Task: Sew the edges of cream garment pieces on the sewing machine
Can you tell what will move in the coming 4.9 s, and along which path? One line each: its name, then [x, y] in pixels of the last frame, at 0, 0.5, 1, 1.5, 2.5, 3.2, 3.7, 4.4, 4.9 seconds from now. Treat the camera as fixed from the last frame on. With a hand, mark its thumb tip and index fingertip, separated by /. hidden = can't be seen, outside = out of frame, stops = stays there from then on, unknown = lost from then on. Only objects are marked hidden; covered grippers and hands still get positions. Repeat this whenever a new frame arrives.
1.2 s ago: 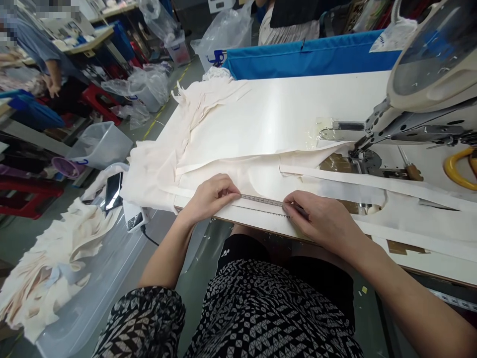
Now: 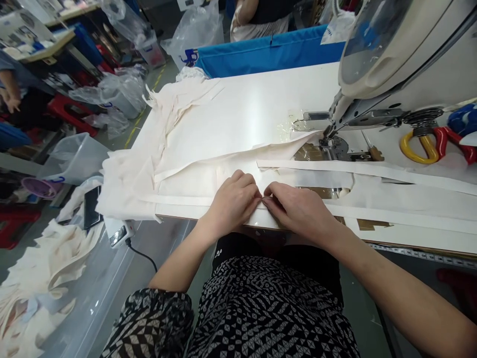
yellow and white measuring tape: [262, 197] [286, 199] [286, 197] [297, 193] [317, 202] [331, 194] [356, 207] stops
wooden-handled awl: [277, 203] [321, 203] [317, 208] [316, 208] [355, 210] [350, 210] [400, 211] [398, 215] [396, 214]
cream garment piece: [261, 205] [280, 206] [284, 204] [294, 205] [310, 207] [327, 209] [342, 211] stops
left hand: [260, 195]/[254, 202] [259, 195]/[254, 201] [268, 195]/[269, 190] [292, 195]/[287, 196] [293, 193]/[289, 200] [328, 195]/[316, 201] [323, 195]/[316, 201] [322, 195]/[314, 201] [320, 195]/[312, 200]
right hand: [265, 197]/[270, 202] [304, 199]/[305, 203] [301, 198]/[301, 203] [298, 197]/[301, 203] [338, 203]/[337, 210] [337, 202]/[336, 209] [378, 209]/[368, 211] [384, 208]/[373, 213] [379, 208]/[369, 211]

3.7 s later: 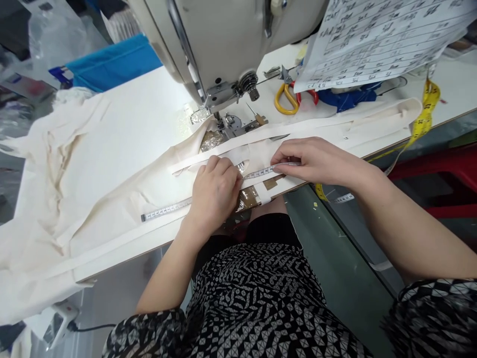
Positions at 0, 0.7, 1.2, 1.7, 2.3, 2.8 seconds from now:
wooden-handled awl: [291, 161] [289, 165] [289, 165] [279, 153] hidden hidden

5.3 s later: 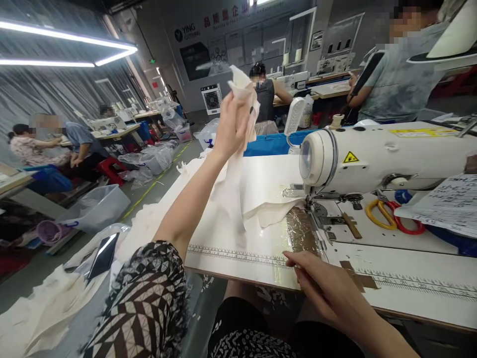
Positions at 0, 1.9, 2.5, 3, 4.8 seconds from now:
wooden-handled awl: [291, 263] hidden hidden [312, 300] hidden
cream garment piece: hidden [161, 248] [222, 265] [311, 324] [323, 279]

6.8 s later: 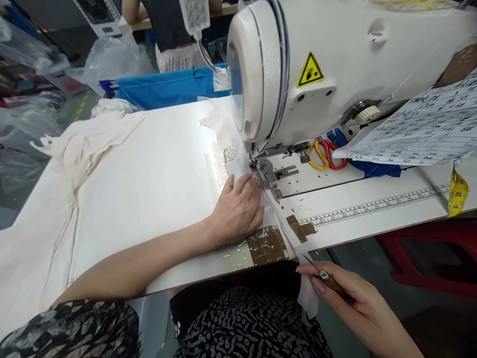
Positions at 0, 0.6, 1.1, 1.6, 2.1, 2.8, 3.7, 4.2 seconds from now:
wooden-handled awl: [328, 278] [305, 252] [293, 251] [303, 260] [306, 258] [310, 261] [290, 213] [270, 242]
cream garment piece: [270, 213] [269, 205] [269, 212] [272, 216] [270, 216] [267, 209] [262, 196] [258, 192]
left hand: [263, 205]/[262, 188] [260, 201]/[260, 185] [252, 188]/[256, 184] [251, 192]/[256, 182] [253, 195]/[258, 180] [255, 198]/[259, 183] [249, 175]/[249, 179] [253, 174]/[252, 178]
right hand: [311, 279]/[294, 271] [295, 254]/[279, 244] [280, 252]/[267, 244] [292, 261]/[278, 254] [294, 257]/[282, 253] [297, 260]/[281, 251] [287, 217]/[281, 206] [280, 241]/[260, 226]

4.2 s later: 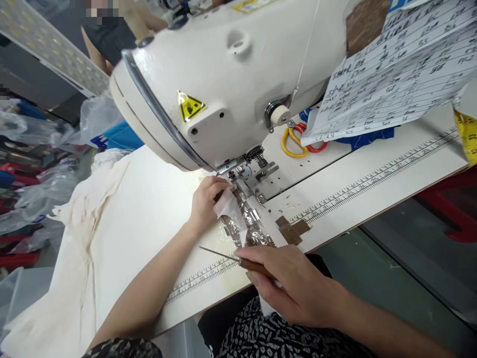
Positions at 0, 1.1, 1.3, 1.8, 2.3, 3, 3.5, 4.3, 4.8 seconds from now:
wooden-handled awl: [246, 264] [248, 201] [247, 200] [248, 200] [305, 296] [318, 267] [290, 274] [283, 237] [270, 228]
cream garment piece: [235, 207] [237, 206] [235, 206] [238, 210] [261, 224] [259, 219] [258, 235] [262, 235] [253, 248]
left hand: [231, 188]/[232, 190] [230, 187]/[230, 190] [232, 186]/[229, 192] [235, 189]/[233, 192] [229, 198]/[241, 197] [230, 208]/[244, 193] [227, 205]/[241, 190] [226, 198]/[241, 194] [226, 197]/[240, 194]
right hand: [255, 261]/[236, 248] [257, 208]/[251, 200] [258, 207]/[252, 199] [256, 207]/[251, 200] [305, 288]/[281, 285] [309, 272]/[298, 265] [278, 278]/[268, 271] [273, 242]/[268, 242] [261, 236]/[255, 235]

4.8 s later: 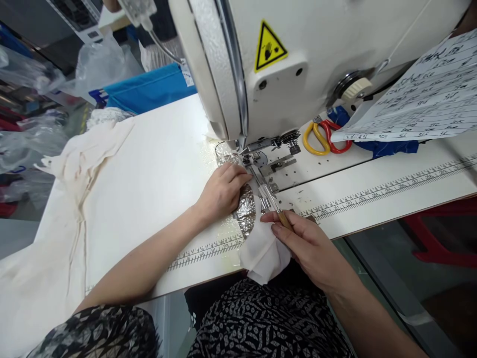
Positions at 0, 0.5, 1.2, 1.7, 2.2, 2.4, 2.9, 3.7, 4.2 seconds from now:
wooden-handled awl: [282, 217] [281, 220] [290, 215] [283, 203] [278, 202] [278, 207] [273, 226] [268, 192] [266, 190]
cream garment piece: [261, 234] [263, 238] [267, 225] [264, 221] [258, 213] [257, 215] [254, 220] [249, 197] [250, 198]
left hand: [239, 179]/[254, 179] [242, 183]/[254, 180] [241, 185]/[256, 178] [243, 188]/[255, 181] [242, 184]/[249, 173] [244, 183]/[248, 176] [250, 175]/[253, 175] [237, 171]/[242, 174] [239, 171]/[244, 174]
right hand: [273, 222]/[264, 221] [268, 227]/[259, 225] [282, 216]/[273, 215] [277, 206]/[268, 204] [269, 204]/[262, 201] [263, 208]/[261, 202] [256, 229]/[254, 212] [272, 196]/[266, 187] [272, 195]/[264, 188]

